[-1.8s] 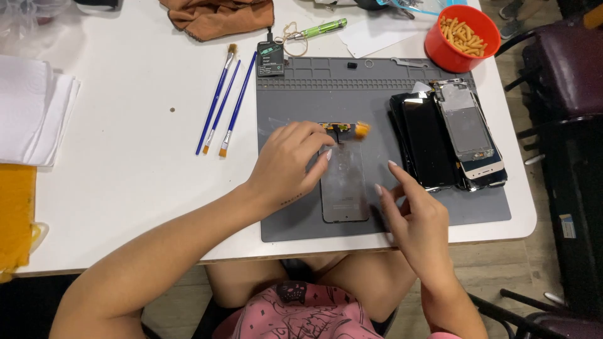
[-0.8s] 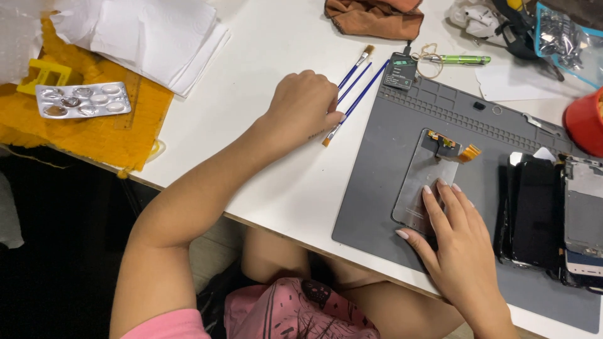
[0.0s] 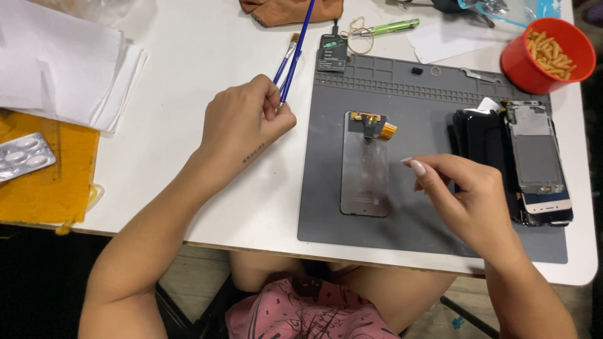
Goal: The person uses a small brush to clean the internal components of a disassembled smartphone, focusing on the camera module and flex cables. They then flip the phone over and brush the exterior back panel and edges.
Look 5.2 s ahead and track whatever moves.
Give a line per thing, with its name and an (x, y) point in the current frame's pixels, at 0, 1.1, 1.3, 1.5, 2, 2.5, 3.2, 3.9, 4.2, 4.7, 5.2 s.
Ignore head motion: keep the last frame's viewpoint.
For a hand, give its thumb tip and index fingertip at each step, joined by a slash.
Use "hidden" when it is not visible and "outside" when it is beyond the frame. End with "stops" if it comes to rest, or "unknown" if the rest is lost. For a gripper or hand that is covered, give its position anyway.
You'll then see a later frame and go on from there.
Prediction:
blue paintbrush with orange bristles: (298, 49) (493, 134) (487, 153) (485, 158) (474, 144) (465, 143) (454, 147) (432, 144) (430, 141) (428, 151) (428, 181)
phone display panel with flex cable: (366, 164) (365, 176) (365, 175) (363, 174) (362, 174) (362, 174) (364, 190) (369, 196) stops
left hand: (278, 113)/(272, 110) (370, 211)/(376, 182) (370, 212)/(371, 179) (364, 211)/(364, 179) (365, 210)/(363, 179) (364, 210)/(362, 179) (365, 228)/(368, 194) (366, 250)/(365, 194) stops
right hand: (417, 169)/(408, 170) (429, 136)/(427, 140) (420, 140)/(419, 136) (412, 149)/(412, 153) (409, 139)/(415, 149) (406, 136)/(409, 142) (395, 139)/(398, 145) (380, 138)/(386, 143) (382, 141)/(389, 149) (379, 147)/(386, 153) (376, 155)/(379, 153)

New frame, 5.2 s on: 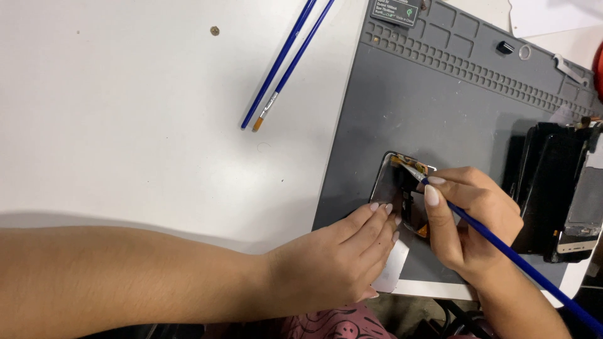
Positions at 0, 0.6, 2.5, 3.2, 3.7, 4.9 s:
blue paintbrush with orange bristles: (496, 243) (501, 262) (454, 228) (513, 222) (495, 226) (520, 230)
phone display panel with flex cable: (396, 221) (392, 223) (363, 207) (390, 213) (391, 205) (390, 206)
left hand: (380, 291)/(397, 228) (381, 296)/(398, 233) (362, 208)/(363, 210) (381, 289)/(390, 230) (371, 277)/(385, 226) (370, 274)/(396, 233)
right hand: (433, 190)/(436, 187) (425, 199)/(420, 199) (456, 206)/(444, 201) (428, 191)/(424, 194) (429, 185)/(423, 183) (442, 196)/(445, 205)

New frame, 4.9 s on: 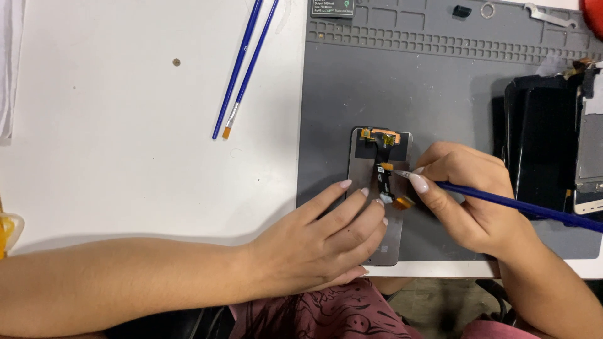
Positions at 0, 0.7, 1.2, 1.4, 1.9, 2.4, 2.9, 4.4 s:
blue paintbrush with orange bristles: (502, 201) (495, 180) (519, 185) (529, 190) (564, 192) (510, 205) (485, 211) (501, 193)
phone display panel with flex cable: (376, 196) (378, 197) (376, 196) (376, 197) (376, 213) (372, 211) (369, 211) (372, 190)
left hand: (368, 267)/(381, 223) (367, 275)/(376, 221) (363, 277)/(378, 221) (361, 283)/(387, 215) (373, 147)/(401, 135) (373, 131)/(399, 100) (375, 133)/(396, 104) (363, 276)/(380, 243)
right hand: (417, 178)/(424, 187) (425, 162)/(430, 165) (436, 164)/(447, 177) (442, 172)/(446, 184) (452, 167)/(454, 175) (416, 170)/(419, 168) (401, 180)/(407, 179) (433, 188)/(447, 202)

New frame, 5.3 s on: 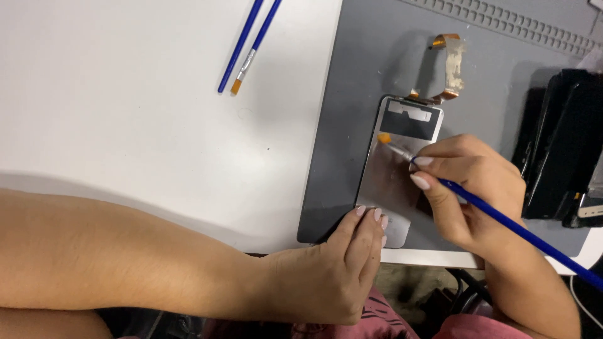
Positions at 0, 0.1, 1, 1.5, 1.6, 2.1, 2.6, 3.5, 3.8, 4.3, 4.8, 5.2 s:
blue paintbrush with orange bristles: (492, 213) (490, 222) (533, 208) (523, 256) (524, 255) (489, 288) (471, 265) (489, 308) (490, 307) (491, 307) (502, 310) (499, 298)
left hand: (365, 249)/(385, 229) (370, 254)/(383, 230) (372, 261)/(386, 230) (369, 261)/(387, 231) (373, 269)/(386, 236) (355, 271)/(371, 251) (348, 261)/(366, 254) (378, 228)/(368, 234) (379, 229)/(368, 230) (374, 231)/(366, 227) (372, 231)/(364, 227) (372, 255)/(378, 227)
right hand: (419, 172)/(425, 173) (412, 204)/(417, 204) (463, 188)/(472, 195) (457, 239)/(466, 246) (469, 233)/(478, 235) (421, 258)/(423, 252) (399, 232)/(407, 231) (417, 278)/(416, 271) (431, 280)/(424, 270) (434, 282)/(436, 274) (443, 281)/(441, 274) (455, 278)/(467, 274)

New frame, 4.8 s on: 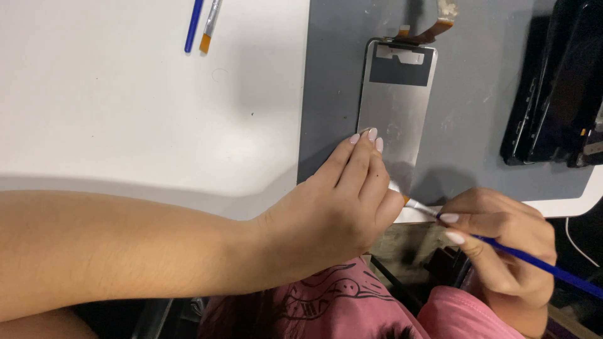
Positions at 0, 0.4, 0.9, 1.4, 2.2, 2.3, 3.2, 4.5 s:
blue paintbrush with orange bristles: (516, 252) (511, 242) (502, 243) (505, 239) (507, 241) (508, 237) (497, 233) (482, 232)
left hand: (374, 189)/(366, 186) (376, 214)/(381, 184) (356, 158)/(379, 121) (356, 156)/(375, 117) (366, 155)/(379, 123) (369, 152)/(385, 122) (345, 195)/(385, 131) (356, 144)/(374, 116)
right hand: (452, 232)/(450, 225) (464, 229)/(475, 223) (459, 232)/(473, 231) (395, 244)/(458, 231) (458, 228)/(465, 221) (464, 217)/(471, 215) (439, 219)/(445, 216) (431, 208)/(430, 206)

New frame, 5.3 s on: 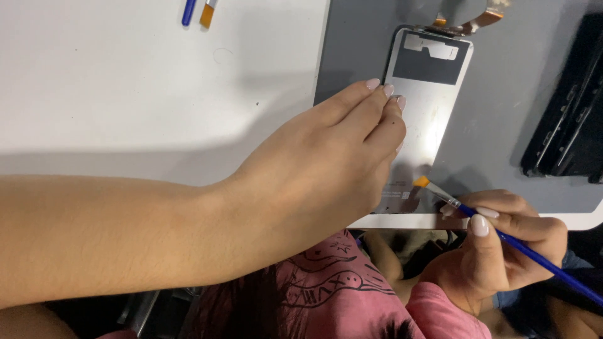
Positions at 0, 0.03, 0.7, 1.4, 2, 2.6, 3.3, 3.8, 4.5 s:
blue paintbrush with orange bristles: (518, 246) (517, 247) (519, 249) (503, 255) (504, 236) (534, 229) (548, 229) (535, 229) (523, 221)
left hand: (362, 155)/(391, 125) (363, 155)/(391, 124) (363, 150)/(390, 125) (365, 159)/(387, 129) (365, 169)/(386, 135) (358, 160)/(389, 127) (358, 155)/(394, 122) (361, 147)/(399, 114) (363, 192)/(439, 60)
right hand: (476, 214)/(488, 221) (473, 218)/(486, 225) (467, 213)/(488, 228) (432, 221)/(443, 225) (445, 196)/(466, 207) (472, 194)/(490, 198) (488, 187)/(504, 196) (465, 190)/(481, 203) (447, 191)/(452, 195)

